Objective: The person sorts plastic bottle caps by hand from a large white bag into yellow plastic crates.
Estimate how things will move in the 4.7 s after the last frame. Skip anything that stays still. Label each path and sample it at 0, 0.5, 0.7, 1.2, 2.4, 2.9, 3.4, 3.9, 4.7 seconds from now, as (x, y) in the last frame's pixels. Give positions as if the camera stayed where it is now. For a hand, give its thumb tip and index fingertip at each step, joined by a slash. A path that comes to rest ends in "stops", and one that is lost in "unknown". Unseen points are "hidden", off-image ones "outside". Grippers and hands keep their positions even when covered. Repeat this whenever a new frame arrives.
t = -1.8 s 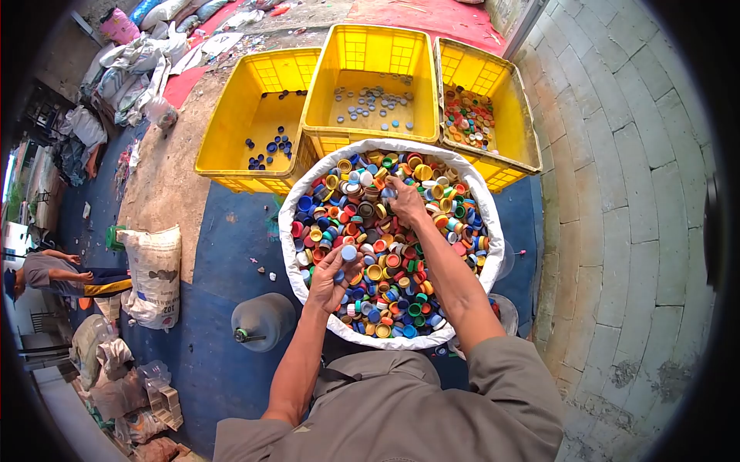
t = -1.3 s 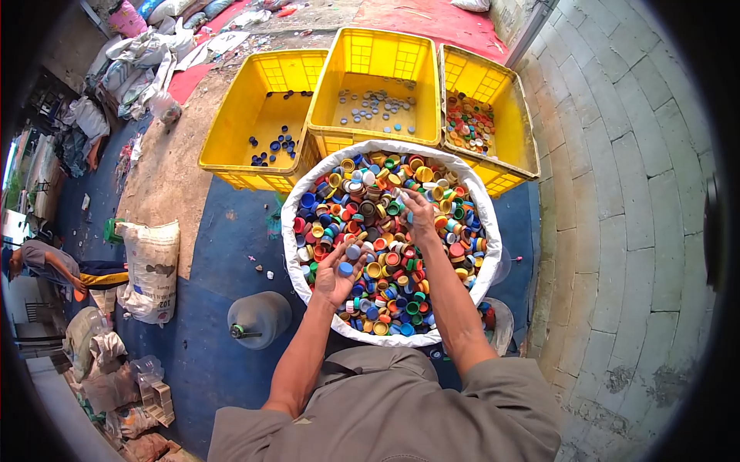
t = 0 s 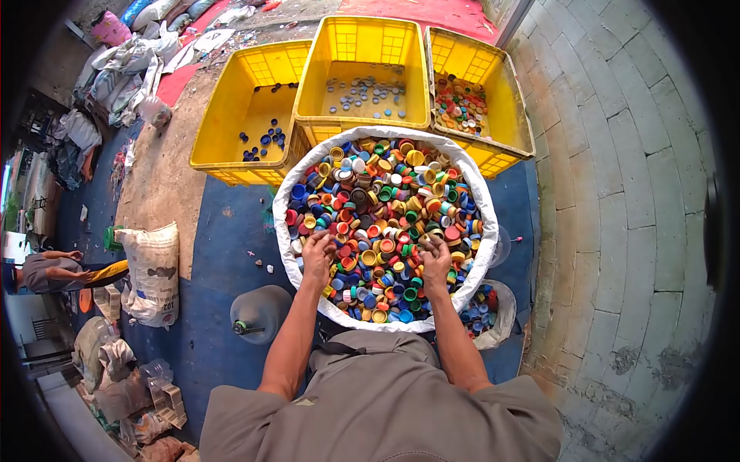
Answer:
scoop of mixed-colour caps: hidden hidden hidden hidden hidden hidden (392, 287) (387, 206) hidden
left hand: (326, 235)/(327, 231) (340, 269)/(340, 268) (347, 273)/(347, 271) (384, 284)/(381, 272) (387, 283)/(383, 276) (376, 281)/(352, 281) (370, 260)/(363, 269) (348, 185)/(357, 201) (481, 258)/(499, 248)
right hand: (423, 249)/(428, 235) (413, 274)/(416, 262) (419, 277)/(421, 265) (449, 281)/(454, 269) (413, 265)/(427, 255) (417, 283)/(441, 278) (419, 268)/(429, 267) (421, 201)/(408, 202) (477, 267)/(477, 273)

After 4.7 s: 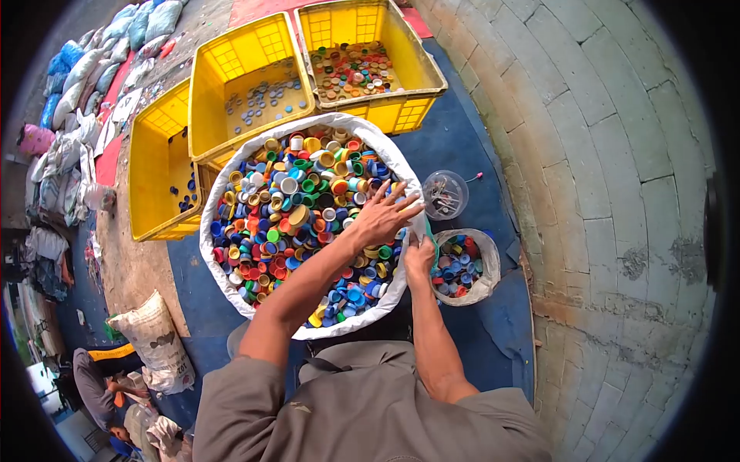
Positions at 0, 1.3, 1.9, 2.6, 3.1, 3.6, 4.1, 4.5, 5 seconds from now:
left hand: (406, 224)/(422, 206) (351, 134)/(353, 120) (358, 132)/(345, 137) (254, 136)/(247, 136) (235, 151)/(236, 164) (224, 162)/(220, 169) (207, 250)/(201, 254) (199, 241)/(204, 243) (239, 299)/(239, 312)
right hand: (412, 233)/(416, 238) (396, 156)/(399, 149) (375, 139)/(378, 146) (358, 123)/(359, 118) (296, 125)/(301, 127) (294, 128)/(306, 126) (215, 191)/(208, 186) (196, 216)/(206, 210) (305, 217)/(318, 207)

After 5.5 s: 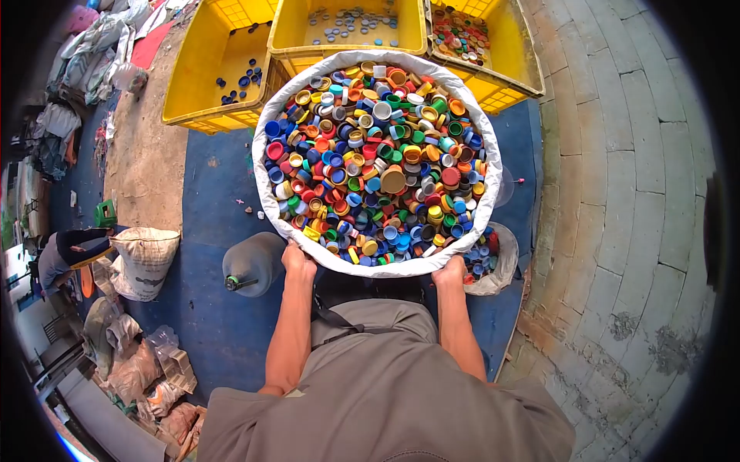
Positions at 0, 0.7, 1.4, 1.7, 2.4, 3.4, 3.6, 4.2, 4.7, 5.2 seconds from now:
left hand: (293, 236)/(299, 230) (304, 234)/(304, 241) (275, 232)/(299, 218) (287, 217)/(297, 223) (286, 222)/(303, 213) (297, 224)/(295, 224) (300, 223)/(275, 225) (317, 220)/(297, 210) (302, 206)/(283, 189) (324, 174)/(315, 141)
right hand: (458, 244)/(451, 238) (468, 237)/(462, 246) (470, 228)/(465, 220) (468, 225)/(460, 217) (455, 231)/(446, 221) (458, 230)/(457, 231) (465, 225)/(485, 220) (338, 164)/(348, 130) (336, 156)/(353, 129) (393, 220)/(381, 216)

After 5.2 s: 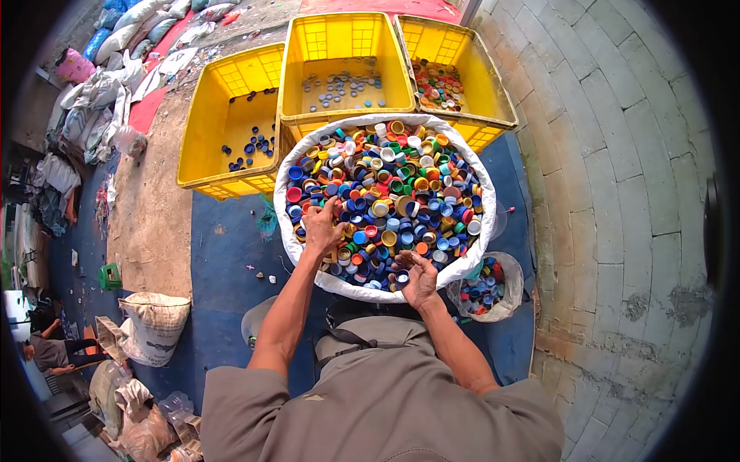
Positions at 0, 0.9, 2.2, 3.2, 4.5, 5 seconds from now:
handful of dark blue caps: hidden (355, 255) hidden (270, 212) hidden hidden
handful of dark blue caps: hidden hidden (475, 259) (309, 209) hidden hidden
left hand: (347, 226)/(336, 197) (346, 242)/(351, 237) (440, 223)/(439, 215) (249, 201)/(267, 198) (406, 227)/(383, 218) (391, 225)/(388, 218)
right hand: (416, 255)/(404, 254) (426, 223)/(432, 199) (479, 250)/(477, 242) (311, 201)/(300, 198) (439, 274)/(437, 256) (435, 255)/(440, 242)

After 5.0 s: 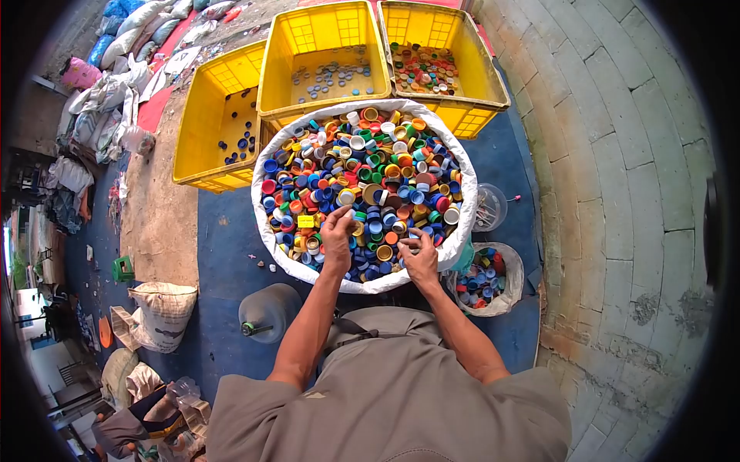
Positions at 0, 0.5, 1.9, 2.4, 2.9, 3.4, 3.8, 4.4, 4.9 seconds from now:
handful of pale blue caps: (349, 216) (329, 254) (330, 234) (332, 250) (351, 230) (324, 71) hidden hidden hidden
handful of pale blue caps: hidden hidden hidden (376, 229) (394, 235) (346, 75) hidden hidden hidden
left hand: (347, 214)/(348, 207) (317, 238)/(328, 245) (323, 219)/(336, 215) (321, 243)/(338, 232) (333, 218)/(351, 212) (281, 86)/(309, 101) (290, 220)/(297, 218) (327, 239)/(310, 233) (332, 234)/(314, 219)
right hand: (399, 245)/(408, 232) (379, 223)/(399, 209) (380, 238)/(394, 221) (372, 236)/(386, 211) (404, 235)/(392, 219) (393, 96)/(384, 93) (405, 227)/(404, 212) (371, 248)/(375, 243) (383, 252)/(387, 247)

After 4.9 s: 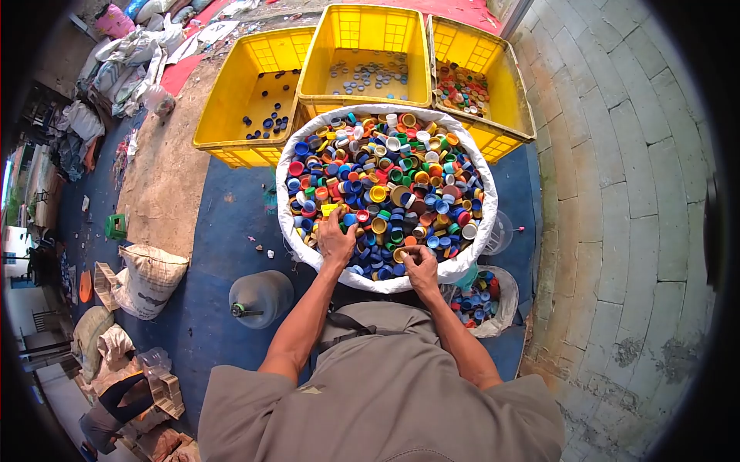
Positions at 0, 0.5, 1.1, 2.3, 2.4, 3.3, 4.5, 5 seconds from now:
handful of navy caps: hidden hidden hidden (301, 258) (299, 264) (306, 224) (301, 263) (279, 218)
handful of navy caps: hidden hidden hidden hidden hidden (403, 256) (360, 225) (315, 214)
left hand: (355, 227)/(340, 208) (354, 227)/(347, 207) (353, 208)/(339, 187) (284, 240)/(290, 236) (291, 243)/(291, 241) (309, 230)/(300, 213) (288, 252)/(301, 245) (264, 206)/(279, 201)
right hand: (402, 253)/(406, 250) (404, 254)/(407, 251) (399, 254)/(400, 251) (357, 206)/(375, 188) (355, 208)/(374, 191) (411, 249)/(407, 245) (347, 229)/(354, 207) (315, 208)/(310, 200)

